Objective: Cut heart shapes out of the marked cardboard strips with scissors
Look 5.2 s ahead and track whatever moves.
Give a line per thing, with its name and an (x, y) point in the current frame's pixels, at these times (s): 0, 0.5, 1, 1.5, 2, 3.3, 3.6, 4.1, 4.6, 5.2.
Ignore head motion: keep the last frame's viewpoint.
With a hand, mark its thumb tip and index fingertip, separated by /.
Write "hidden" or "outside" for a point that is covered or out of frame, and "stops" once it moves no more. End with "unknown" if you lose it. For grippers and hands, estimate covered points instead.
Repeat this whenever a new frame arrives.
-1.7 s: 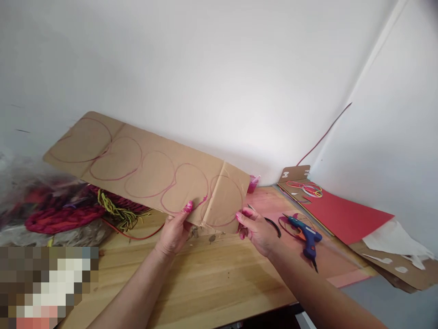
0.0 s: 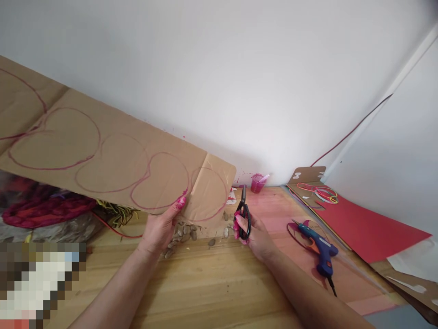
cardboard strip marked with hearts: (106, 154) (137, 163) (173, 185) (174, 225) (171, 222) stops
black-handled scissors: (244, 214) (257, 210) (282, 213) (259, 229) (209, 233) (203, 227) (209, 233) (203, 231) (200, 227) (200, 223)
left hand: (185, 198)/(173, 183) (189, 200)/(178, 184) (225, 228)/(219, 219) (227, 236)/(243, 290) (219, 229)/(218, 228) (203, 218)/(206, 230) (212, 221)/(211, 232) (207, 218)/(208, 229) (203, 213)/(202, 225) (200, 212)/(201, 223)
right hand: (236, 215)/(237, 218) (252, 215)/(246, 218) (278, 218)/(272, 215) (262, 239)/(256, 228) (225, 253)/(219, 236) (225, 234)/(220, 248) (224, 242)/(220, 259) (219, 232)/(227, 249) (217, 244)/(219, 258) (214, 243)/(217, 254)

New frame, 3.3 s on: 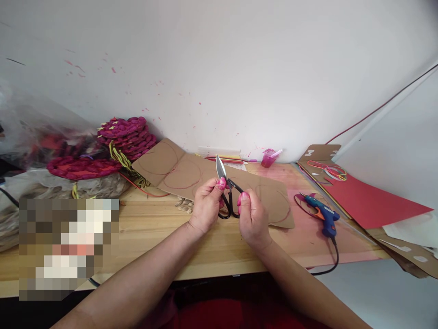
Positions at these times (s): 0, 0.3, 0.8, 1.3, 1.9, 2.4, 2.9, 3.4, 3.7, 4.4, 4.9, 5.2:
black-handled scissors: (226, 186) (230, 192) (225, 190) (223, 187) (221, 184) (217, 182) (216, 181) (221, 184) (224, 185) (223, 189) (218, 186) (223, 188)
left hand: (227, 178)/(227, 190) (234, 182)/(231, 193) (231, 179)/(227, 190) (226, 175)/(223, 187) (223, 174)/(221, 185) (219, 176)/(220, 182) unknown
right hand: (243, 194)/(238, 206) (243, 201)/(238, 215) (238, 193)/(244, 207) (235, 203)/(236, 214) (232, 203)/(233, 212) (226, 191)/(224, 200) (230, 188)/(229, 187) (232, 195)/(230, 195) (232, 193)/(230, 198) (232, 191)/(232, 200) (229, 198)/(226, 204) (232, 202)/(233, 199)

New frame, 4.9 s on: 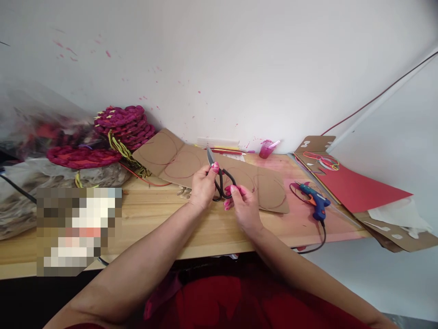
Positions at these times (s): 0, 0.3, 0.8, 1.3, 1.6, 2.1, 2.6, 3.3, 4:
left hand: (220, 161)/(219, 174) (228, 167)/(225, 180) (222, 163)/(221, 177) (225, 163)/(224, 176) (228, 164)/(225, 177) (230, 165)/(223, 175) (224, 166)/(222, 175) (225, 164)/(222, 174) (215, 159)/(212, 168)
right hand: (229, 186)/(226, 191) (232, 189)/(233, 186) (233, 183)/(235, 192) (231, 195)/(234, 197) (234, 193)/(238, 196) (238, 193)/(236, 190) (235, 190)/(236, 196) (234, 190)/(231, 187) (251, 203)/(242, 215)

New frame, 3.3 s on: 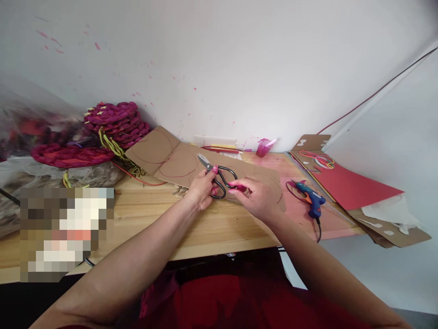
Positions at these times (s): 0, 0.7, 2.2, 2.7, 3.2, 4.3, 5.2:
black-handled scissors: (217, 175) (209, 169) (228, 174) (231, 181) (233, 181) (228, 176) (300, 192)
left hand: (222, 162)/(219, 172) (212, 157)/(209, 166) (226, 163)/(229, 171) (230, 167)/(232, 181) (237, 180)/(236, 186) (235, 174)/(232, 180) unknown
right hand: (231, 189)/(228, 186) (248, 202)/(239, 214) (242, 187)/(241, 195) (233, 183)/(237, 191) (238, 190)/(243, 199) (228, 195)/(227, 182) (287, 195)/(292, 198)

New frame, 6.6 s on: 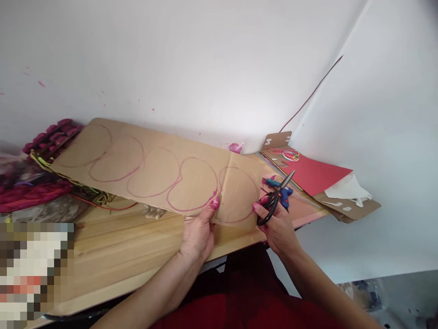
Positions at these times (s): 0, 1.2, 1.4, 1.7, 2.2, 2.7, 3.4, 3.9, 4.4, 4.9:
cardboard strip marked with hearts: (163, 172) (128, 108) (142, 104) (142, 107) (120, 91) (63, 118) (89, 125) (86, 123) (97, 114) (95, 107)
black-handled scissors: (275, 197) (228, 170) (225, 172) (223, 173) (219, 175) (204, 188) (209, 187) (210, 187) stops
left hand: (219, 198)/(208, 189) (177, 168)/(175, 160) (167, 164)/(166, 158) (174, 167)/(170, 157) (168, 162)/(162, 153) (157, 157)/(141, 152) (170, 163)/(157, 156) (171, 162)/(154, 154) (175, 164)/(161, 156) (171, 162)/(156, 152)
right hand: (254, 203)/(262, 203) (210, 170)/(220, 169) (205, 177)/(215, 172) (205, 176)/(214, 170) (206, 174)/(211, 178) (191, 190)/(197, 194) (200, 182)/(202, 194) (200, 183)/(205, 197) (205, 178)/(208, 195) (200, 182)/(208, 197)

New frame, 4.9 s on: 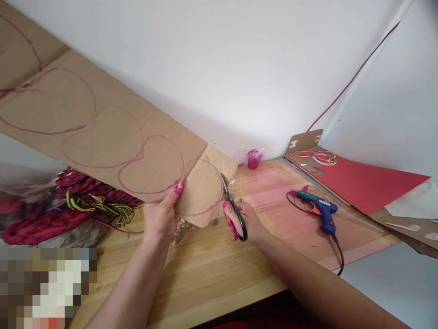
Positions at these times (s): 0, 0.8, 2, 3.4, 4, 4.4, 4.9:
cardboard strip marked with hearts: (109, 130) (117, 122) (110, 106) (153, 121) (149, 118) (158, 121) (172, 127)
black-handled scissors: (232, 206) (234, 206) (232, 211) (232, 210) (236, 214) (232, 210) (230, 212)
left hand: (185, 183)/(169, 172) (184, 184)/(173, 175) (177, 187)/(167, 177) (185, 194)/(179, 182) (179, 193)/(175, 186) (181, 195)/(177, 184) (178, 201)/(178, 187)
right hand: (219, 205)/(230, 221) (222, 203)/(234, 221) (225, 199)/(229, 228) (220, 205)/(232, 224) (223, 205)/(228, 225) (223, 204)/(228, 227) (217, 217)/(234, 229)

